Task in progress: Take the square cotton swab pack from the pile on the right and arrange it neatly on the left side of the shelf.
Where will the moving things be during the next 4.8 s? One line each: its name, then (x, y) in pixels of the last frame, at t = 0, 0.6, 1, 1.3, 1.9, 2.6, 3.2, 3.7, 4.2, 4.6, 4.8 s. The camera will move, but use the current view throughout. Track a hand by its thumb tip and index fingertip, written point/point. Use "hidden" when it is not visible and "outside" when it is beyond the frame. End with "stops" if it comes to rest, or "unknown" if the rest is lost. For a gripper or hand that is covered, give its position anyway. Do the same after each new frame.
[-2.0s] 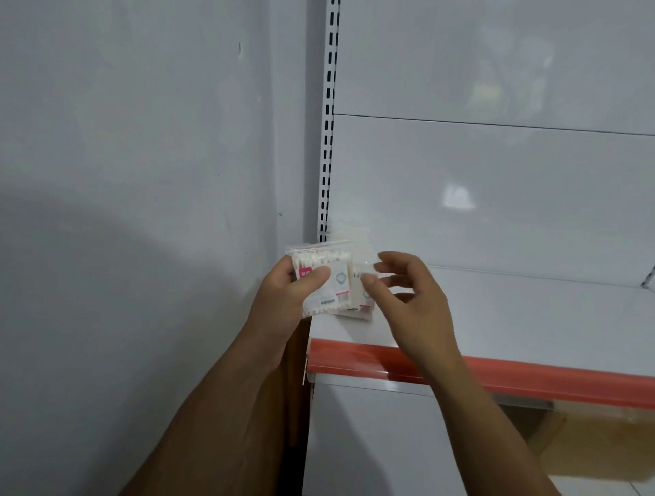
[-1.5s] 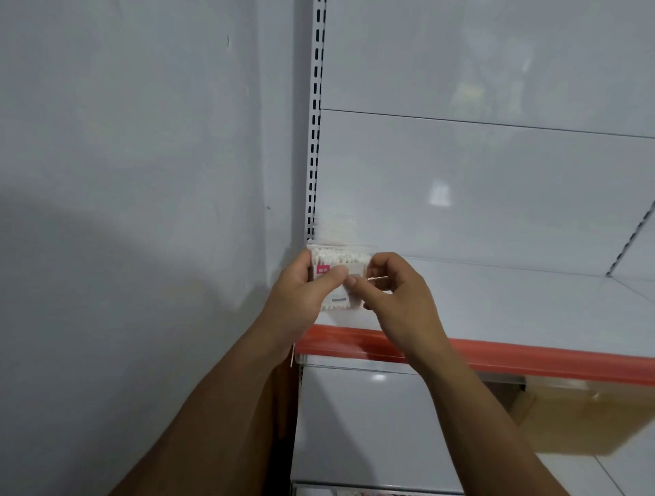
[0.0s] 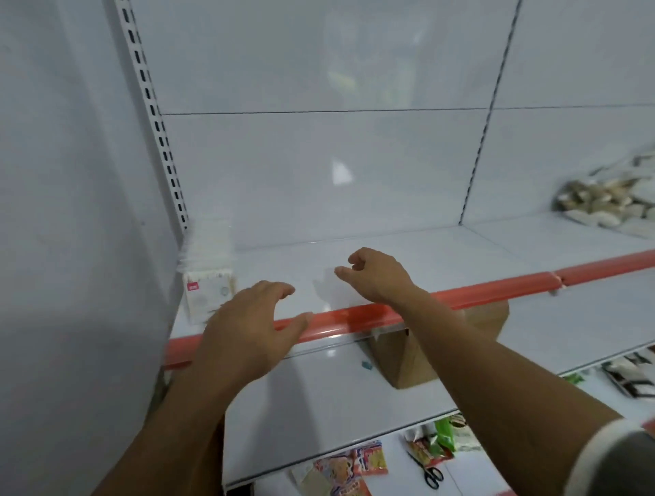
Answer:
square cotton swab pack: hidden hidden (643, 171) (643, 171) (647, 175) (567, 199) (579, 192) (576, 194) (579, 194) (579, 186) (581, 184)
square cotton swab pack: hidden hidden hidden hidden (621, 178) (604, 185) (609, 186) (598, 189) (601, 189) (603, 180) (606, 179)
left hand: (314, 307)/(296, 280) (621, 272)/(594, 258) outside/(643, 233) (652, 207)/(629, 199) (619, 196)/(612, 194) (574, 197)/(568, 193) (607, 185)/(587, 186) (601, 194)/(589, 185) (603, 195)/(593, 186) (603, 188)/(594, 178) (606, 185)/(596, 174)
right hand: (335, 265)/(349, 257) outside outside outside outside/(654, 173) (604, 195)/(602, 184) (620, 188)/(618, 179) (631, 175)/(634, 169) (627, 180)/(626, 172) (634, 177)/(653, 172) (635, 189)/(649, 179)

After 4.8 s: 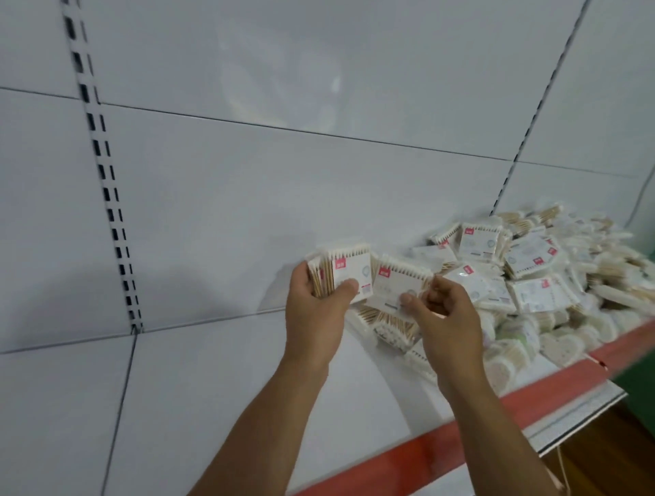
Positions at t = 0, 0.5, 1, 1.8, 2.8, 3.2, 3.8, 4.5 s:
square cotton swab pack: (318, 275) (23, 442) hidden hidden hidden hidden hidden hidden
square cotton swab pack: (351, 273) (98, 436) hidden hidden hidden hidden outside hidden
square cotton swab pack: (398, 286) (252, 408) hidden hidden hidden hidden hidden hidden
left hand: (352, 284)/(335, 261) (89, 470)/(59, 403) unknown
right hand: (403, 294)/(421, 279) (253, 437)/(267, 421) unknown

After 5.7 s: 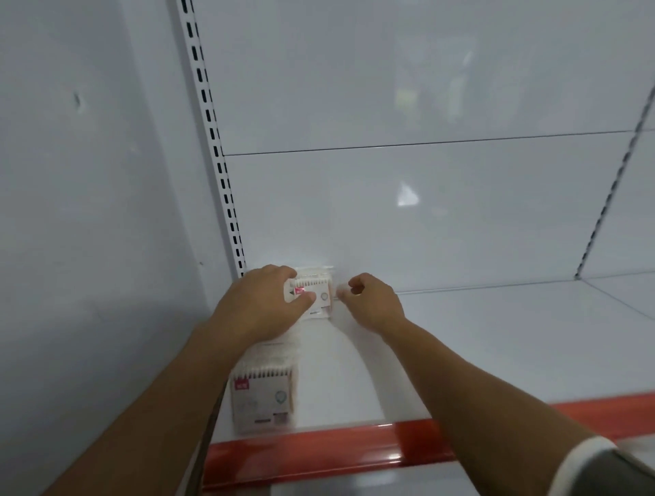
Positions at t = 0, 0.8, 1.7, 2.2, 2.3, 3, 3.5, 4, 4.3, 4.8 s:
left hand: (313, 290)/(294, 270) outside outside outside outside outside outside outside outside outside
right hand: (337, 288)/(349, 283) outside outside outside outside outside outside outside outside outside

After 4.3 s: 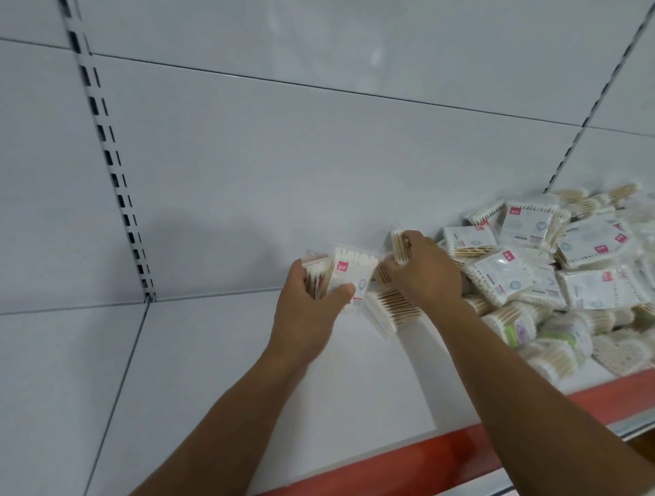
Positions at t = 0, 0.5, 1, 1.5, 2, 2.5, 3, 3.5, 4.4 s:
square cotton swab pack: (316, 274) (309, 265) outside hidden hidden hidden hidden hidden hidden
square cotton swab pack: (351, 274) (353, 261) (120, 446) hidden hidden hidden hidden hidden outside
square cotton swab pack: (401, 246) (409, 320) outside hidden hidden outside outside hidden hidden
left hand: (348, 288)/(330, 258) (352, 279)/(332, 249) outside/(55, 458) unknown
right hand: (390, 257)/(402, 242) (406, 328)/(411, 311) outside unknown

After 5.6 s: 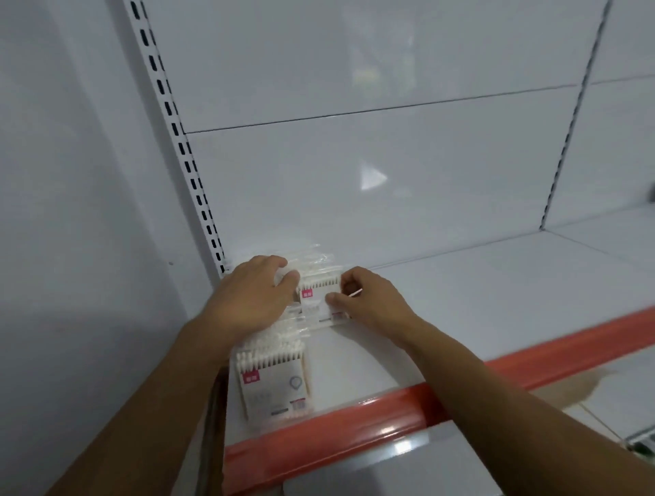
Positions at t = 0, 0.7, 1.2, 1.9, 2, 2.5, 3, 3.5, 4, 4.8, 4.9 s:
square cotton swab pack: (321, 300) (310, 307) stops
square cotton swab pack: hidden outside outside outside outside outside outside outside outside (650, 213) (639, 225)
left hand: (296, 266)/(287, 256) (480, 248)/(457, 236) outside/(631, 226) outside outside outside outside outside outside outside outside
right hand: (326, 296)/(336, 289) (484, 246)/(487, 240) outside outside outside outside outside outside outside outside outside

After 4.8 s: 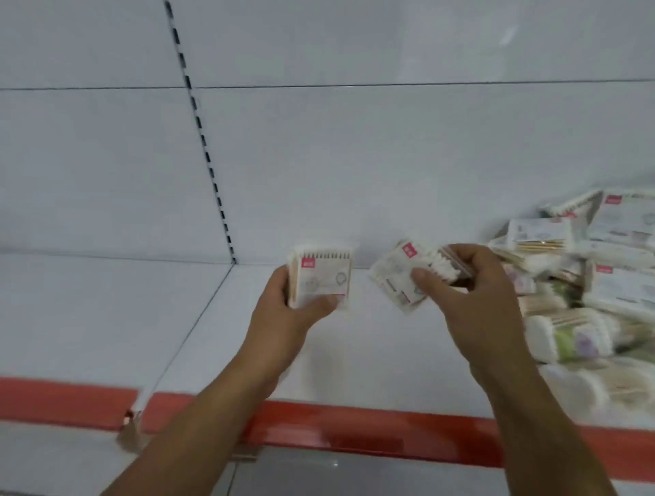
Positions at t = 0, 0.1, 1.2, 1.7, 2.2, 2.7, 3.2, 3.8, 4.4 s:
square cotton swab pack: (293, 278) (229, 290) outside outside outside outside outside outside outside
square cotton swab pack: (323, 277) (270, 288) outside outside outside outside outside outside outside
square cotton swab pack: (411, 274) (348, 287) outside outside outside outside outside hidden hidden
left hand: (334, 300)/(319, 272) (277, 309)/(262, 280) outside outside outside outside outside outside outside
right hand: (415, 268)/(438, 256) (347, 282)/(367, 268) outside outside outside outside outside outside outside

